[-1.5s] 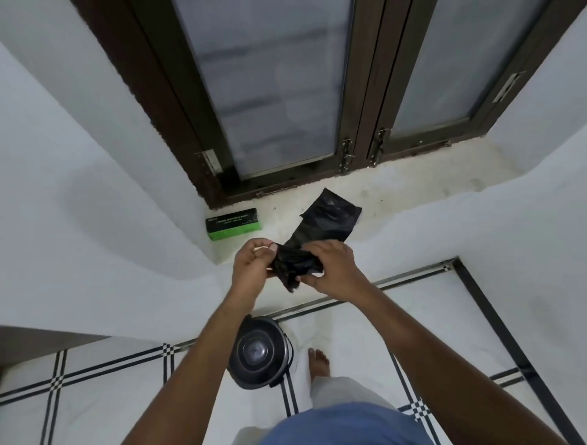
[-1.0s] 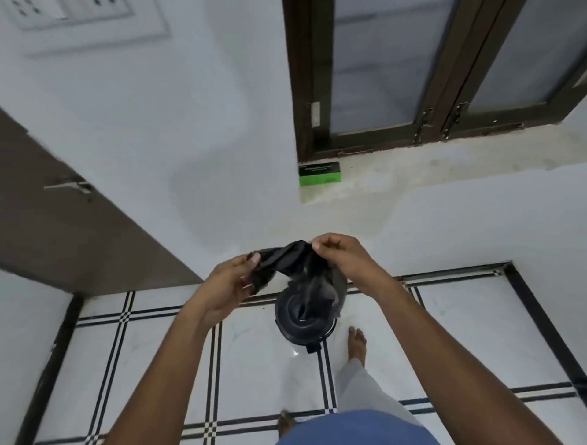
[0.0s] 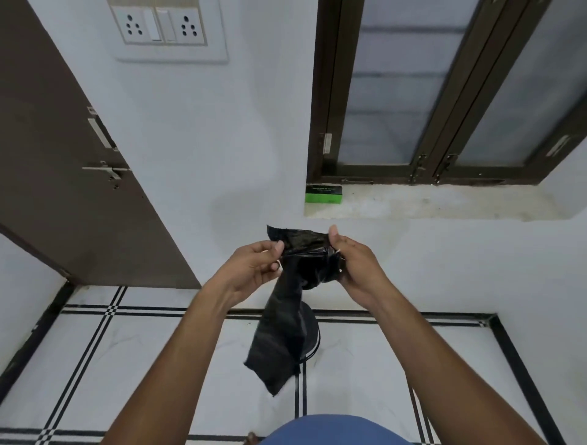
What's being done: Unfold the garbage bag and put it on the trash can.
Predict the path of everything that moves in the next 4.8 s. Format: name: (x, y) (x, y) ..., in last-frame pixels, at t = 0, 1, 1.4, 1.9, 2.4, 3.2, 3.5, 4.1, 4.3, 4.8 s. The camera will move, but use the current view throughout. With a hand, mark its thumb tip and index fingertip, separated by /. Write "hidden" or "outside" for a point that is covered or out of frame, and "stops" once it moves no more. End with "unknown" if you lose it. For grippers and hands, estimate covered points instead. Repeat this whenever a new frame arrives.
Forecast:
black garbage bag: (289, 289) (293, 284) (303, 289) (298, 285) (296, 282) (282, 305) (273, 316) (287, 300) (299, 294) (333, 278)
left hand: (284, 248)/(283, 251) (296, 257)/(302, 259) (248, 306)/(239, 303) (240, 247)/(232, 260) (259, 264)/(266, 260) (229, 296)/(228, 303) (273, 305)/(275, 281) (240, 260)/(250, 266) (268, 275)/(270, 284) (288, 249)/(299, 261)
right hand: (330, 228)/(319, 248) (297, 274)/(301, 275) (338, 251)/(326, 270) (341, 250)/(329, 264) (347, 270)/(330, 283) (338, 265)/(327, 275) (285, 261)/(284, 272) (338, 271)/(322, 277) (345, 263)/(333, 270) (377, 241)/(369, 250)

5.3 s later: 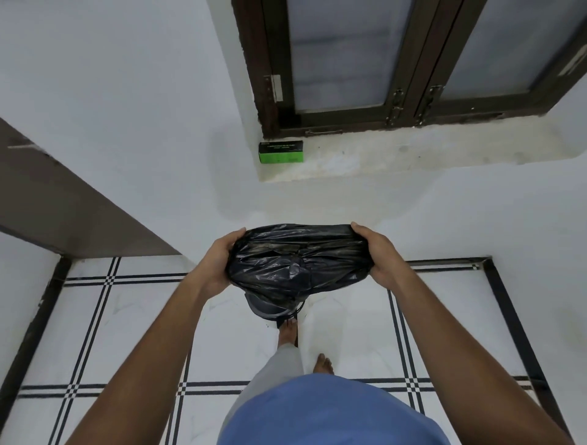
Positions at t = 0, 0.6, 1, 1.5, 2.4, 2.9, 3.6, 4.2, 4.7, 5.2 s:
black garbage bag: (297, 261) (289, 263) (279, 301) (276, 314) (273, 310) (272, 290) stops
left hand: (248, 232)/(265, 238) (250, 235)/(266, 242) (252, 271)/(261, 277) (269, 302)/(275, 301) (249, 300)/(254, 298) (245, 275)/(252, 277) (252, 276)/(253, 287) (242, 298)/(250, 300) (247, 312)/(254, 312) (238, 295)/(242, 297)
right hand: (350, 225)/(340, 235) (339, 233)/(328, 239) (306, 269)/(299, 280) (293, 293)/(286, 307) (298, 290)/(296, 296) (299, 272)/(295, 275) (302, 279)/(303, 287) (310, 292)/(308, 297) (306, 296)/(303, 300) (306, 276)/(306, 279)

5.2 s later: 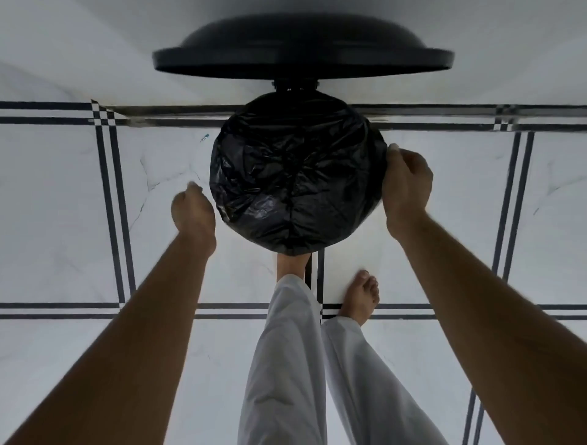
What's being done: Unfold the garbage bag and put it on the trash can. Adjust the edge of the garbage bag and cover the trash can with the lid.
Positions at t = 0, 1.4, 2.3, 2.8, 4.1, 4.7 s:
left hand: (198, 186)/(209, 191) (292, 209)/(273, 173) (299, 182)/(283, 175) (293, 194)/(288, 188) (196, 187)/(199, 193) (255, 251)/(259, 248)
right hand: (395, 147)/(387, 154) (370, 124)/(350, 142) (368, 127)/(349, 143) (367, 126)/(352, 137) (389, 143)/(380, 156) (356, 230)/(350, 219)

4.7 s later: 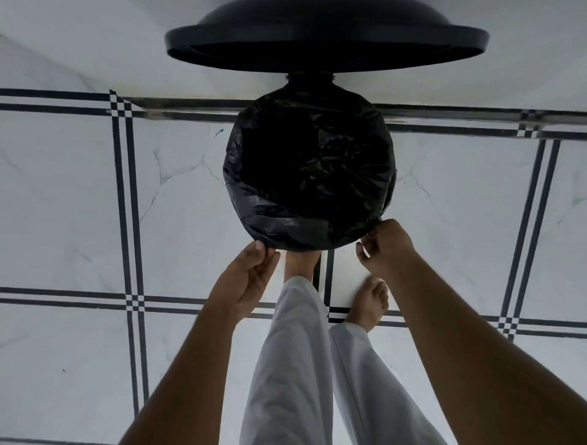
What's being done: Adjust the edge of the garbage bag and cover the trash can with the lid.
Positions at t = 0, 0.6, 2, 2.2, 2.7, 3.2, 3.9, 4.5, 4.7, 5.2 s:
left hand: (266, 249)/(271, 246) (316, 177)/(316, 166) (307, 184)/(288, 161) (307, 186)/(293, 162) (337, 167)/(324, 169) (325, 174)/(301, 173) (224, 125)/(254, 145) (220, 201)/(260, 201) (216, 202)/(249, 209) (216, 109)/(250, 138)
right hand: (371, 232)/(366, 221) (385, 146)/(382, 132) (387, 147)/(388, 131) (385, 144)/(386, 134) (385, 146)/(384, 138) (383, 145)/(382, 137) (404, 133)/(383, 140) (412, 189)/(388, 201) (418, 181)/(394, 193) (400, 113)/(385, 116)

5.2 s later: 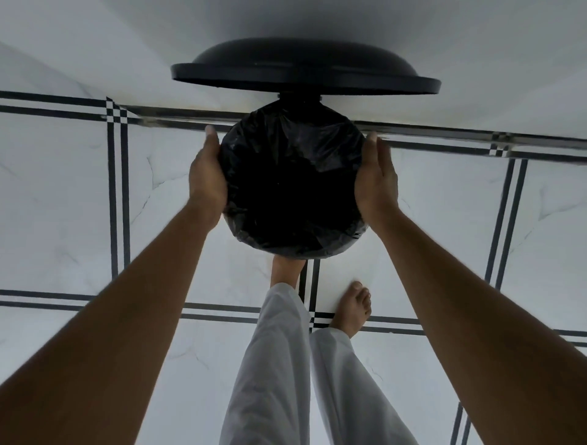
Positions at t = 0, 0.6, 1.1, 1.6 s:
black garbage bag: (293, 179) (304, 185) stops
round black trash can lid: (305, 68) (305, 68) (316, 61) (301, 171)
left hand: (210, 125)/(241, 151) (230, 125)/(237, 135) (289, 37)/(272, 20) (290, 233)/(274, 189)
right hand: (377, 135)/(365, 136) (406, 123)/(383, 134) (399, 50)/(403, 21) (349, 202)/(362, 172)

